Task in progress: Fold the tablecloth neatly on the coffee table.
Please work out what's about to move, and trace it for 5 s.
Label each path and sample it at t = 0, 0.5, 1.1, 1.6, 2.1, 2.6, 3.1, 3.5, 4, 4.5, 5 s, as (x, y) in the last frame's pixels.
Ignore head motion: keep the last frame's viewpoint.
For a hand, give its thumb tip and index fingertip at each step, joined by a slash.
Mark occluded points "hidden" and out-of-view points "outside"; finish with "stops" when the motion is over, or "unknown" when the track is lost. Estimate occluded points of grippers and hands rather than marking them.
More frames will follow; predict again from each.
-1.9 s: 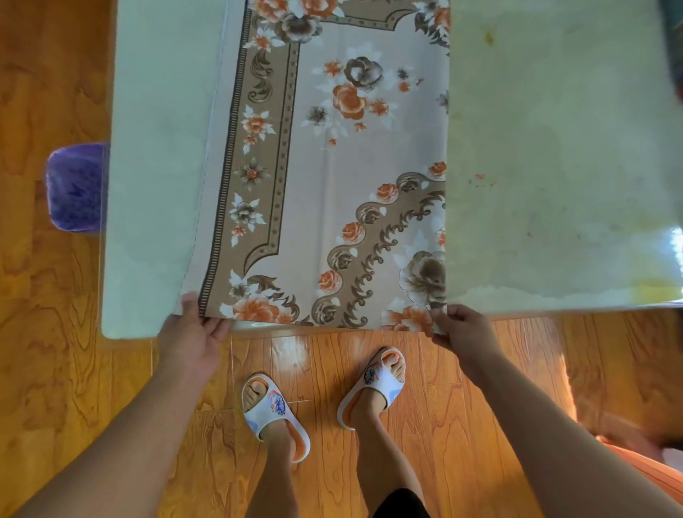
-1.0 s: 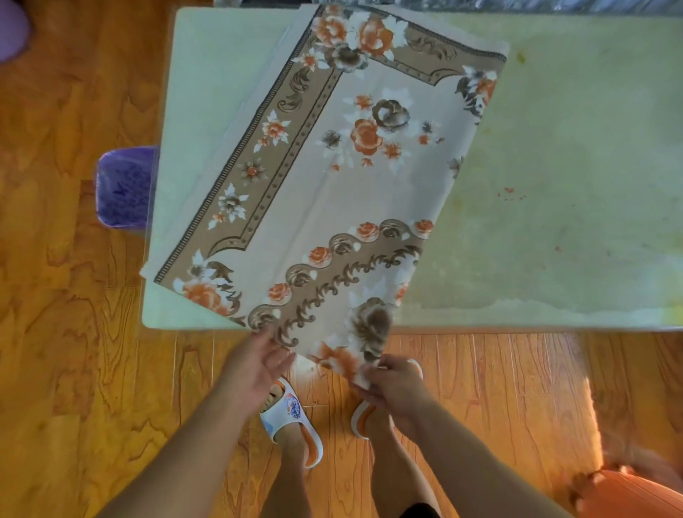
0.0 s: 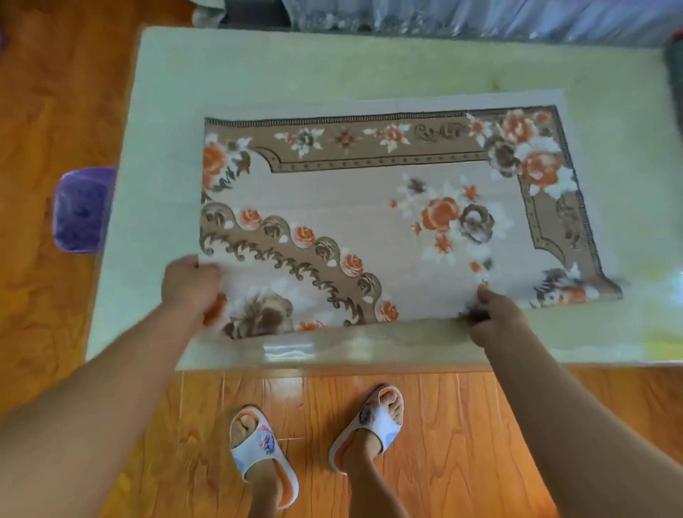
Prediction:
beige floral tablecloth: (393, 211) (398, 196) (360, 193) (376, 199) (411, 199) (432, 192) (402, 192) (398, 198) (379, 199) (388, 189) (383, 194)
left hand: (210, 280)/(223, 275) (181, 290)/(175, 274) (214, 329)/(206, 284) (227, 316)/(203, 293) (407, 277)/(389, 245) (432, 293)/(398, 244) (435, 292)/(398, 243) (425, 276)/(396, 245) (403, 274)/(392, 239) (389, 271)/(386, 238) (385, 275)/(381, 243)
right hand: (471, 283)/(471, 291) (416, 325)/(417, 320) (218, 325)/(235, 284) (407, 321)/(427, 288) (490, 328)/(500, 293) (578, 298)/(605, 283) (563, 244)/(576, 218) (491, 221)/(515, 202) (484, 216)/(512, 197) (462, 213)/(489, 191) (541, 269)/(558, 244)

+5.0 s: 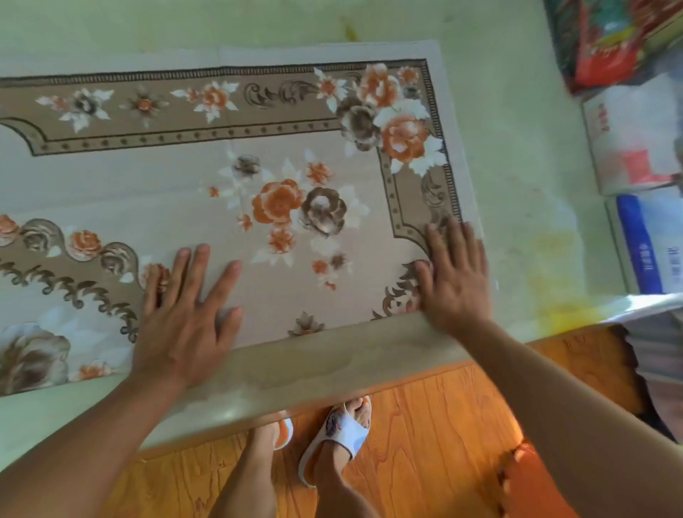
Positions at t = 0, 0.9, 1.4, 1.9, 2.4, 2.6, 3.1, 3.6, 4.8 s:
beige floral tablecloth: (208, 203) (219, 198) (168, 203) (102, 202) (193, 151) (340, 183) (371, 184) (375, 183) (354, 194)
left hand: (234, 307)/(227, 263) (143, 320)/(135, 277) outside outside (47, 203)/(95, 187) (231, 277)/(217, 245) (294, 315)/(273, 271) (298, 311)/(278, 272) (309, 344)/(301, 297)
right hand: (421, 259)/(439, 225) (194, 277)/(204, 247) (138, 302)/(158, 260) (1, 242)/(50, 266) (240, 57)/(254, 58) (412, 119)/(405, 125) (454, 144)/(453, 140) (466, 116)/(472, 106) (433, 343)/(429, 298)

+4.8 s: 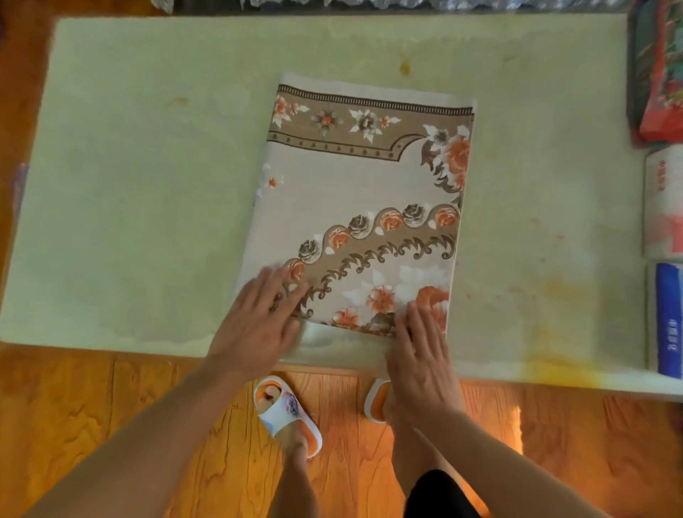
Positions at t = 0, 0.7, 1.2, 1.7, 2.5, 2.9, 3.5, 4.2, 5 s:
beige floral tablecloth: (360, 208) (347, 209) (357, 210) (349, 199) (329, 202) (348, 208) (347, 202) (361, 212) (371, 207)
left hand: (293, 318)/(298, 280) (291, 344)/(298, 301) (286, 321)/(301, 295) (248, 302)/(251, 265) (242, 296)/(246, 261) (242, 269)/(240, 274) (257, 264)/(240, 214) (277, 259)/(286, 240) (285, 258)/(279, 260)
right hand: (399, 351)/(406, 312) (334, 360)/(349, 320) (399, 324)/(402, 309) (256, 262)/(253, 227) (294, 107)/(317, 88) (428, 333)/(453, 321) (410, 320)/(401, 287) (454, 280)/(448, 280) (455, 267)/(451, 249)

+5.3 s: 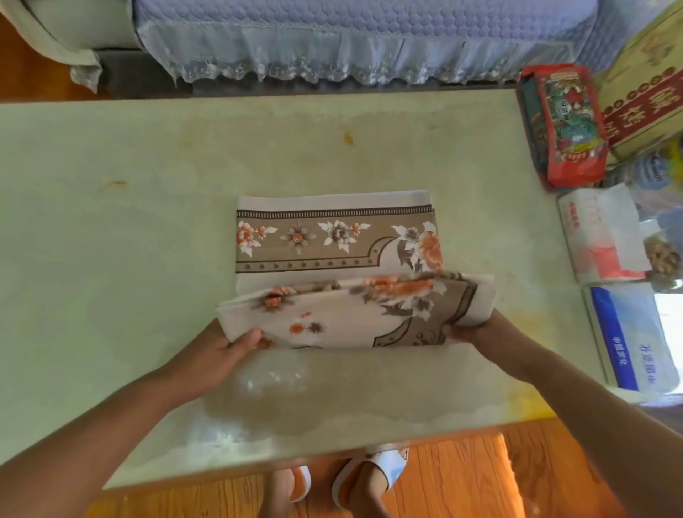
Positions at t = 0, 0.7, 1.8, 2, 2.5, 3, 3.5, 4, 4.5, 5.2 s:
beige floral tablecloth: (347, 280) (338, 269) (335, 252) (336, 253) (337, 255) (340, 251) (340, 251) (339, 254) (334, 252) (339, 244)
left hand: (259, 330)/(275, 323) (247, 271)/(257, 294) (229, 268)/(232, 281) (232, 274)/(231, 278) (311, 262)/(294, 229) (306, 263)/(295, 231) (307, 265)/(297, 231) (349, 228)/(348, 195) (265, 218)/(240, 188) (250, 264)/(232, 228)
right hand: (443, 331)/(435, 306) (431, 293)/(429, 289) (433, 269)/(431, 277) (434, 270)/(432, 275) (434, 265)/(434, 275) (324, 244)/(332, 220) (364, 224)/(381, 194) (379, 198)/(397, 174) (381, 198)/(397, 175) (381, 303)/(372, 265)

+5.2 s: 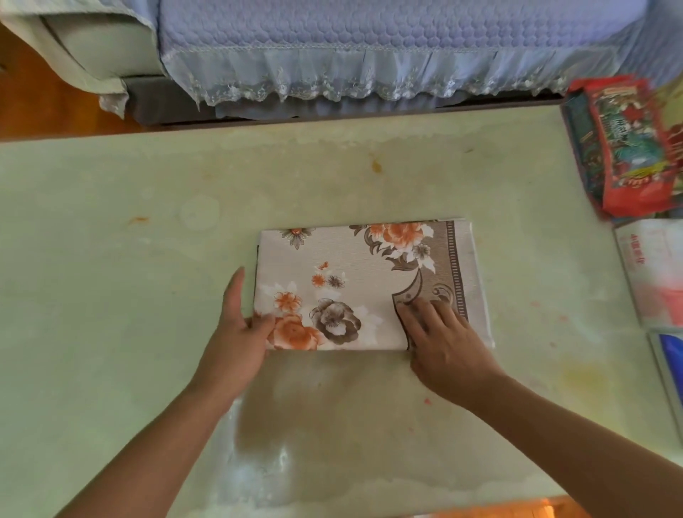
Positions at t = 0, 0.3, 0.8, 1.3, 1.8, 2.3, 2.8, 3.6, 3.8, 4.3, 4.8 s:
beige floral tablecloth: (370, 286) (369, 286) (365, 293) (367, 269) (364, 253) (364, 255) (366, 253) (363, 252) (362, 252) (387, 276) (554, 327)
left hand: (275, 311)/(256, 272) (274, 348)/(291, 303) (255, 340)/(292, 314) (271, 309)/(283, 291) (258, 254)/(258, 266) (348, 266)/(341, 230) (335, 265)/(332, 232) (280, 224)/(262, 240) (295, 224)/(300, 235) (350, 212)/(327, 204) (529, 294)/(521, 266)
right hand: (416, 350)/(405, 305) (439, 333)/(422, 301) (466, 339)/(448, 297) (475, 305)/(472, 289) (473, 236)/(473, 254) (473, 243)/(473, 248) (352, 252)/(356, 223) (445, 232)/(465, 207) (447, 233)/(465, 208) (448, 322)/(452, 311) (579, 353)/(568, 316)

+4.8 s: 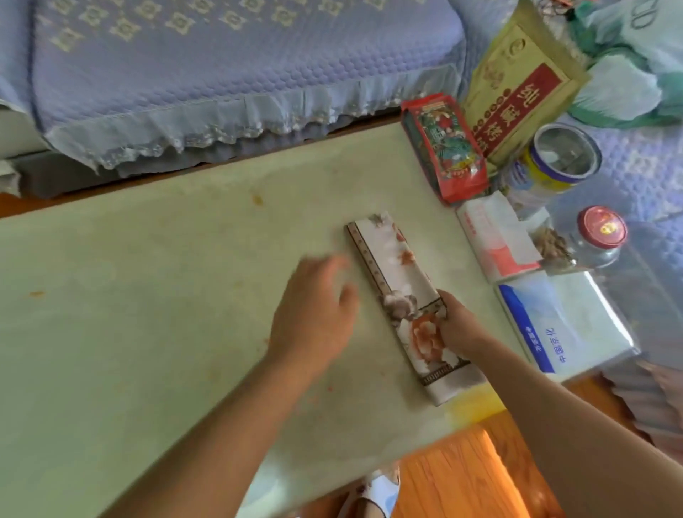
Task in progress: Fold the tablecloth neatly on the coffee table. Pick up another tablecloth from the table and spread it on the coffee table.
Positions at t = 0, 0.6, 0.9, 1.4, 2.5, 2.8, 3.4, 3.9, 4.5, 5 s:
beige floral tablecloth: (409, 302) (431, 322) (434, 338) hidden hidden hidden hidden hidden hidden hidden
left hand: (346, 284)/(346, 263) (219, 509)/(208, 482) outside unknown
right hand: (437, 317)/(428, 290) (439, 356)/(430, 320) (394, 389)/(384, 366) unknown

